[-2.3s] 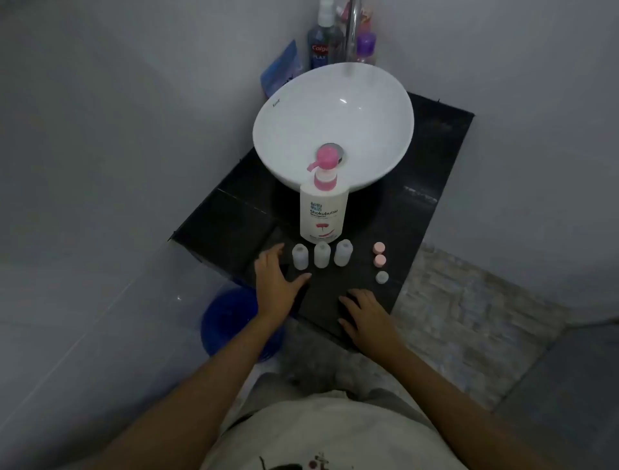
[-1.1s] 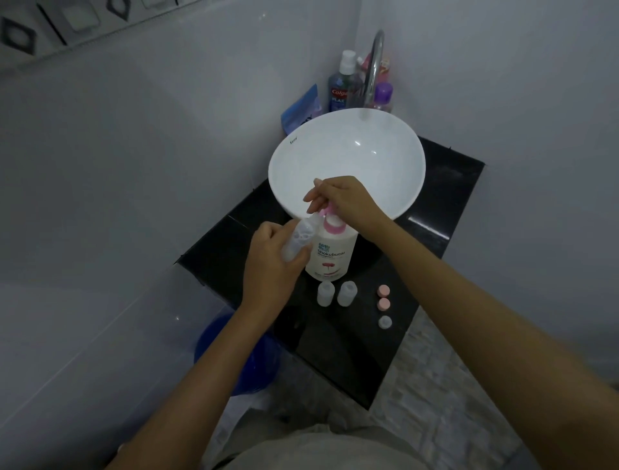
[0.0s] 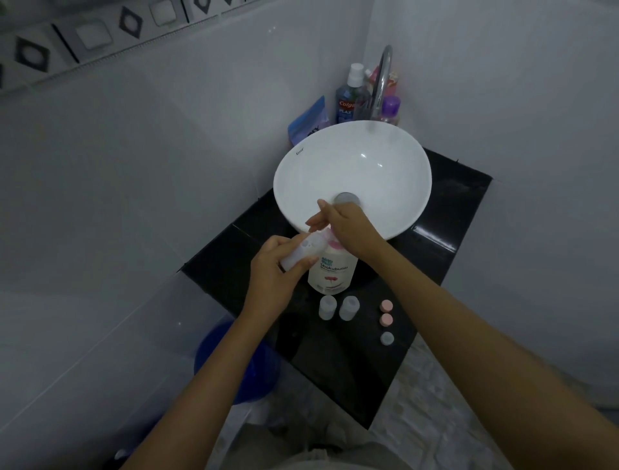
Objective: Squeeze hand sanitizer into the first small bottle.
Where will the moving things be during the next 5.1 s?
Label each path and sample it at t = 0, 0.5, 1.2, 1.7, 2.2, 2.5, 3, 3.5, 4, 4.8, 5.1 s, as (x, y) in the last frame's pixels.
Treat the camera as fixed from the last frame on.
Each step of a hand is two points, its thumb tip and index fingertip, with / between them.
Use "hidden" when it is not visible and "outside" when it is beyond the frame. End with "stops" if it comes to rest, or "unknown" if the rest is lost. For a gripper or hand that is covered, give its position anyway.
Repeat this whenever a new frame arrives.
small translucent plastic bottle: (304, 251) (301, 252) (301, 246) (300, 247) (301, 246) (299, 244) (299, 243) (300, 242) (300, 247) (300, 310) (302, 308)
left hand: (313, 255)/(307, 230) (309, 253)/(304, 231) (308, 250)/(304, 228) (308, 250)/(303, 229) (308, 250)/(305, 229) (308, 245)/(304, 225) (308, 245)/(306, 223) (308, 246)/(304, 223) (309, 254)/(307, 233) (307, 319)/(304, 303) (308, 318)/(307, 302)
right hand: (320, 204)/(308, 225) (323, 200)/(308, 224) stops

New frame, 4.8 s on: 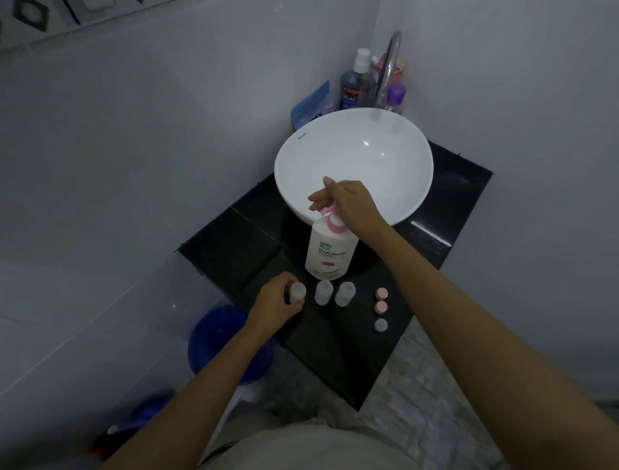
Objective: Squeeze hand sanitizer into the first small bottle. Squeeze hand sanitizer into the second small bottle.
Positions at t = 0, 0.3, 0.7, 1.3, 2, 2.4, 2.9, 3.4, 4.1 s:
small translucent plastic bottle: (323, 293) (323, 293) (323, 293) (302, 249) (303, 225) stops
left hand: (304, 302)/(300, 287) (305, 302)/(303, 287) (331, 301)/(318, 272) (312, 257)/(303, 236) (318, 228)/(311, 208) stops

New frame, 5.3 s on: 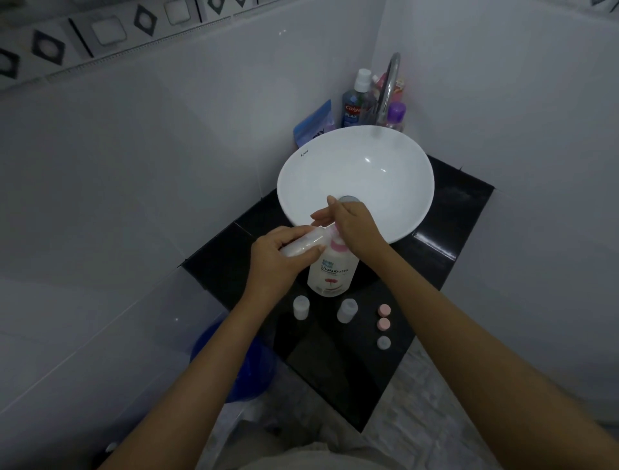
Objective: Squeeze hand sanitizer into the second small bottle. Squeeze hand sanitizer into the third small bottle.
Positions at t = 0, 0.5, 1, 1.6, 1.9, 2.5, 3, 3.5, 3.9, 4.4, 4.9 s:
small translucent plastic bottle: (307, 242) (310, 248) (319, 287) (324, 308) stops
small translucent plastic bottle: (347, 310) (347, 310) (347, 310) (347, 310) (347, 310) (352, 308) (293, 262) (303, 247) stops
left hand: (320, 245)/(313, 225) (321, 253)/(314, 229) (329, 293)/(319, 271) (333, 310)/(325, 293) (338, 313)/(323, 291) (358, 316)/(344, 305) (300, 252)/(291, 239) (321, 249)/(311, 226) stops

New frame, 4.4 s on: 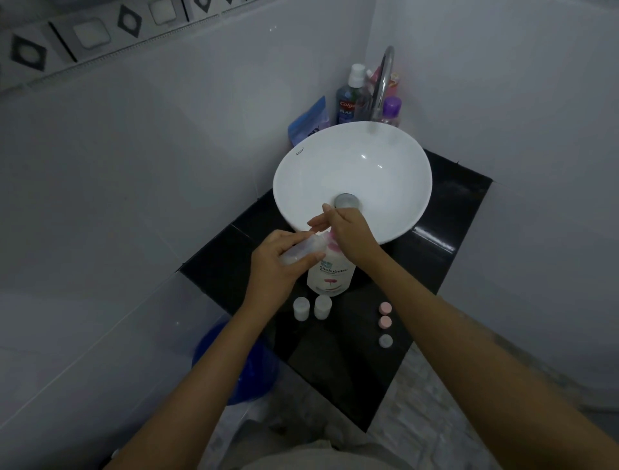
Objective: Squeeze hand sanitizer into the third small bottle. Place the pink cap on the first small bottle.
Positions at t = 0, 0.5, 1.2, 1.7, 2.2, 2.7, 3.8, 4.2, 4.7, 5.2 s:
small translucent plastic bottle: (304, 249) (304, 248) (304, 240) (303, 240) (304, 239) (304, 239) (290, 239) (285, 262) (303, 310) (303, 317)
small pink cap: (385, 308) (385, 308) (385, 308) (385, 308) (385, 308) (385, 308) (385, 308) (385, 308) (385, 308) (367, 296)
left hand: (320, 252)/(311, 230) (320, 250)/(310, 229) (320, 243)/(312, 221) (320, 242)/(311, 220) (321, 242)/(311, 220) (320, 243)/(310, 221) (305, 245)/(295, 222) (294, 264)/(292, 241) (313, 312)/(310, 298) (312, 320)/(311, 303)
right hand: (324, 205)/(309, 224) (324, 204)/(309, 223) (327, 196)/(311, 214) (327, 196)/(312, 213) (328, 196)/(312, 214) (328, 196)/(312, 213) (329, 196)/(317, 204) (343, 193)/(336, 199) (378, 301)/(394, 301) (364, 293)/(367, 290)

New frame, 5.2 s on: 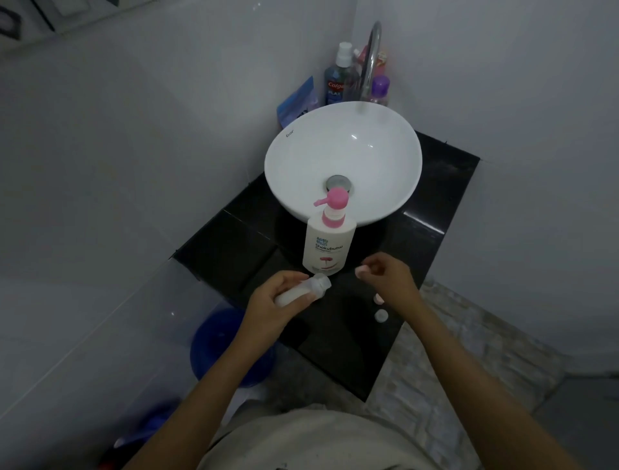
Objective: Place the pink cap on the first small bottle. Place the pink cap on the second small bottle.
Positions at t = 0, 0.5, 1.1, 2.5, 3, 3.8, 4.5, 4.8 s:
small translucent plastic bottle: (320, 284) (320, 284) (320, 284) (320, 284) (320, 284) (319, 285) (305, 284) (303, 290)
small translucent plastic bottle: (302, 291) (309, 292) (312, 297) (316, 312) (315, 309) (342, 295) stops
small pink cap: (363, 271) (346, 286) (349, 296) (349, 311) (345, 307) (348, 294) (349, 286) (349, 286)
left hand: (311, 294)/(308, 278) (321, 297)/(321, 279) (327, 304)/(325, 283) (331, 321)/(330, 302) (331, 317)/(327, 298) (326, 293)/(315, 269) (309, 292)/(303, 271) (305, 291)/(301, 270)
right hand: (359, 269)/(362, 266) (351, 292)/(341, 274) (349, 291)/(348, 283) (353, 294)/(347, 312) (347, 302)/(341, 300) (346, 292)/(342, 272) (373, 298)/(381, 281) (381, 292)/(384, 289)

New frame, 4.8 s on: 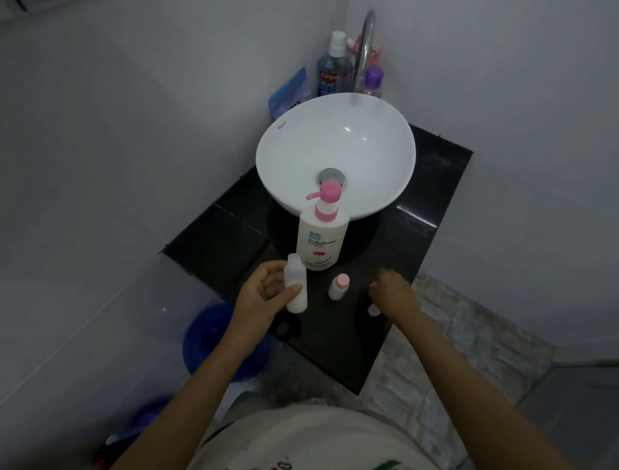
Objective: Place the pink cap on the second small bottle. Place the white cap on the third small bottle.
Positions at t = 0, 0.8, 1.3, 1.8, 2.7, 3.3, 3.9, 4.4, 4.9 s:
small translucent plastic bottle: (289, 284) (289, 284) (289, 284) (289, 284) (289, 284) (289, 284) (290, 285) (276, 287) (294, 302)
small translucent plastic bottle: (296, 285) (307, 289) (304, 288) (303, 292) (306, 294) (314, 291) stops
small pink cap: hidden (341, 281) (339, 278) (338, 281) (332, 279) (316, 280) (318, 280) (318, 280) hidden
small white cap: (374, 310) (374, 310) (374, 310) (374, 310) (374, 310) (374, 310) (374, 310) (372, 312) (338, 277)
left hand: (298, 286)/(293, 265) (315, 291)/(321, 272) (312, 290)/(318, 269) (312, 294)/(317, 273) (313, 303)/(312, 278) (277, 306)/(273, 291) (296, 295)/(287, 270) (280, 288)/(275, 270) (299, 298)/(303, 276)
right hand: (374, 286)/(377, 283) (340, 266)/(343, 281) (338, 282)/(337, 271) (336, 281)/(334, 270) (329, 277)/(328, 271) (318, 280)/(317, 272) (346, 272)/(350, 257) (371, 309)/(377, 301) (344, 278)/(339, 265)

